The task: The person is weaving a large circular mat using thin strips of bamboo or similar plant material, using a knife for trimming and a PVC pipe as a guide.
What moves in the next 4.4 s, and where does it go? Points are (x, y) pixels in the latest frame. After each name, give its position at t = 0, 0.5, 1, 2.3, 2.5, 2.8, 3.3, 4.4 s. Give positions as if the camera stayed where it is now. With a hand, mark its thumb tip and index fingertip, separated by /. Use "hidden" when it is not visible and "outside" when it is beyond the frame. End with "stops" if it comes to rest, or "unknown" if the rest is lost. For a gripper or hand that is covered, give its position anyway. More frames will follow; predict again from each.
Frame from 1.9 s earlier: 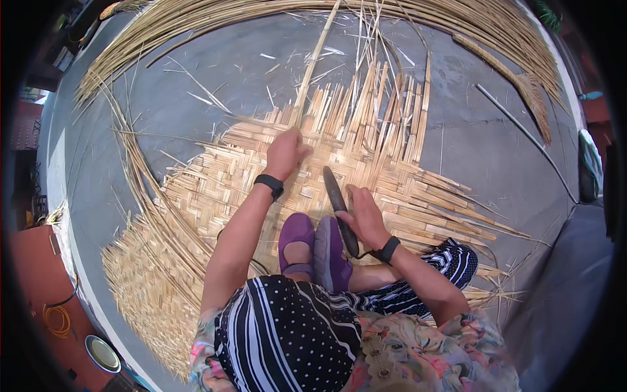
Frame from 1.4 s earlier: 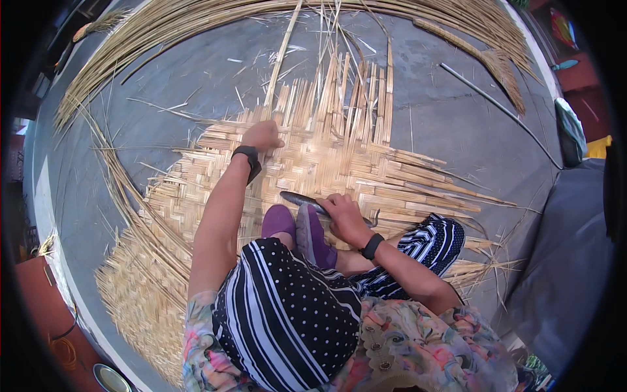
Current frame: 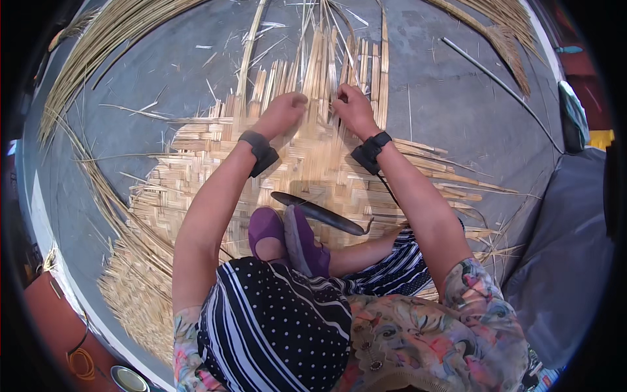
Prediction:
dark metal knife with hooked end: (319, 213) (319, 213) (319, 213) (319, 213) (319, 213) (319, 213) (319, 213) (272, 110)
flat pale reed strip: (248, 51) (248, 51) (248, 51) (248, 51) (248, 51) (248, 51) (248, 51) (227, 25)
left hand: (300, 108)/(303, 98) (295, 107)/(298, 103) (320, 135)/(320, 132) (219, 128)/(220, 109) (213, 124)/(212, 117) (221, 120)/(219, 117) (225, 99)/(224, 91) (246, 75)/(249, 72)
right hand: (334, 100)/(339, 98) (334, 91)/(339, 89) (353, 122)/(355, 109) (391, 143)/(390, 136) (381, 143)/(389, 138) (381, 138)/(390, 139) (382, 141)/(387, 132) (275, 120)/(269, 105)

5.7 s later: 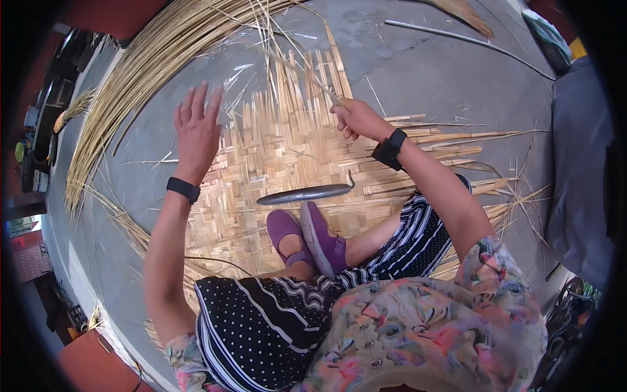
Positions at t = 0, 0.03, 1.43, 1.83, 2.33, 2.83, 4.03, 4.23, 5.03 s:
flat pale reed strip: (302, 73) (319, 48) hidden hidden (262, 113) (252, 109) (247, 134) (251, 95) (269, 67)
left hand: (215, 120)/(216, 105) (219, 117)/(219, 100) (325, 106)/(320, 100) (294, 64)/(296, 67) (252, 124)/(258, 120) (284, 112)/(288, 115) (290, 120)/(291, 109) (292, 110)/(295, 107) (297, 98)/(292, 102)
right hand: (330, 141)/(333, 145) (334, 122)/(334, 128) (337, 111)/(339, 106) (327, 111)/(322, 109) (323, 107)/(322, 98) (303, 82)/(303, 83) (294, 102)/(286, 91) (312, 111)/(309, 94) (305, 114)/(305, 111)

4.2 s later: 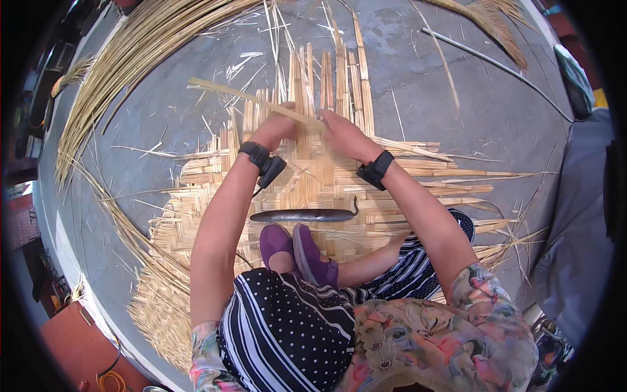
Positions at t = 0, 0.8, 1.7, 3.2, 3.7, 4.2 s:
flat pale reed strip: (257, 100) (281, 69) hidden (249, 136) (241, 154) (238, 135)
left hand: (303, 116)/(306, 111) (309, 101)/(303, 103) (307, 109)/(308, 94) (238, 133)/(240, 132) (258, 127)/(263, 125) (276, 131)/(270, 122)
right hand: (326, 123)/(325, 101) (317, 124)/(318, 119) (320, 121)/(320, 114) (290, 145)/(288, 132) (292, 148)/(291, 144) (291, 144)/(293, 142)

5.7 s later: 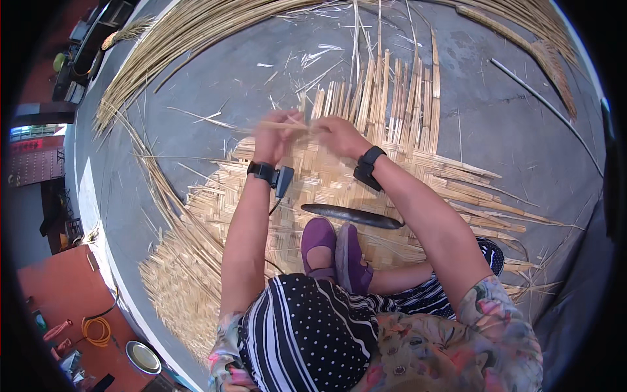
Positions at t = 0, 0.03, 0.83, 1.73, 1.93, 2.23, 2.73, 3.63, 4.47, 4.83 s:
flat pale reed strip: (284, 126) (287, 127) hidden (317, 139) hidden hidden hidden hidden hidden hidden
left hand: (278, 115)/(283, 107) (281, 112)/(287, 105) (318, 120)/(318, 113) (276, 131)/(270, 122) (309, 149)/(301, 130) (347, 158)/(338, 125) (340, 150)/(324, 112) (419, 121)/(418, 130) (345, 158)/(331, 127) (337, 152)/(324, 121)
right hand: (317, 133)/(315, 125) (318, 136)/(318, 130) (325, 121)/(330, 124) (365, 179)/(360, 158) (425, 167)/(425, 151) (433, 153)/(438, 152) (444, 162)/(444, 154) (431, 138)/(433, 131) (436, 157)/(442, 157) (439, 158)/(443, 156)

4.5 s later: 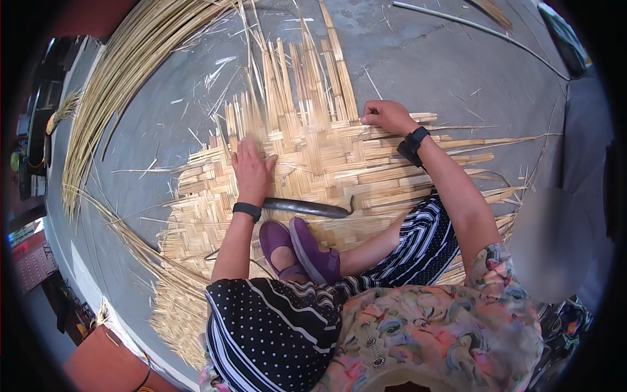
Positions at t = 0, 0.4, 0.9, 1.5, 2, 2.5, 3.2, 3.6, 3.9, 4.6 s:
dark metal knife with hooked end: (305, 207) (305, 207) (305, 207) (305, 207) (295, 187) (297, 180) (313, 164) (334, 198) (332, 210) (227, 181)
long tapered reed strip: hidden hidden hidden hidden (224, 227) (179, 229) (176, 195) (155, 206) (175, 203) (165, 204)
left hand: (274, 157)/(249, 134) (263, 155)/(240, 132) (260, 159)/(245, 136) (264, 180)/(262, 167) (226, 223)/(230, 226) (186, 222)/(196, 219) (162, 191)/(168, 191) (151, 202)/(146, 203) (195, 197)/(192, 197) (162, 196)/(165, 196)
right hand: (363, 120)/(370, 118) (365, 120)/(370, 117) (332, 113)/(335, 105) (338, 168)/(332, 146) (334, 196)/(315, 181) (313, 207)/(308, 192) (346, 183)/(330, 165) (341, 195)/(340, 186) (337, 207)/(337, 193) (236, 177)/(218, 176)

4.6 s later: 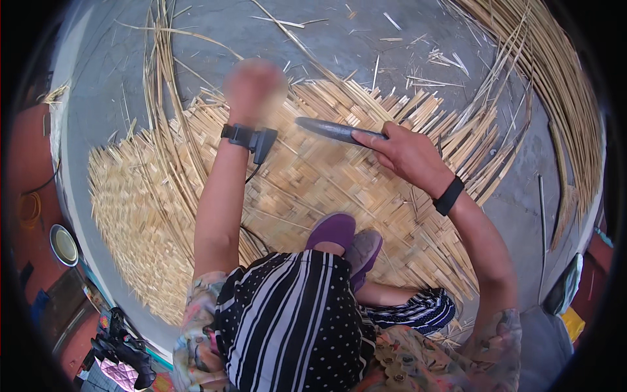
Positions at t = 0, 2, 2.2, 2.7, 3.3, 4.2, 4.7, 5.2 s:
dark metal knife with hooked end: (348, 134) (401, 230) stops
long tapered reed strip: (257, 73) (359, 162) (385, 164) (369, 166) (477, 260) (436, 200) (466, 226) (480, 259)
long thin reed strip: (309, 165) hidden hidden hidden hidden (398, 181) (401, 226) (439, 291)
left hand: (264, 64)/(265, 65) (385, 189)/(383, 182) (398, 210)/(395, 201) (378, 185)/(376, 179) (330, 185)/(337, 183) (391, 190)/(399, 179) (401, 202)/(406, 181) (434, 230)/(433, 208)
right hand: (381, 159)/(366, 136) (394, 225)/(387, 229) (402, 232)/(393, 231) (394, 260)/(398, 261) (452, 280)/(451, 273) (408, 262)/(409, 253) (422, 281)/(423, 272) (429, 308)/(438, 302)

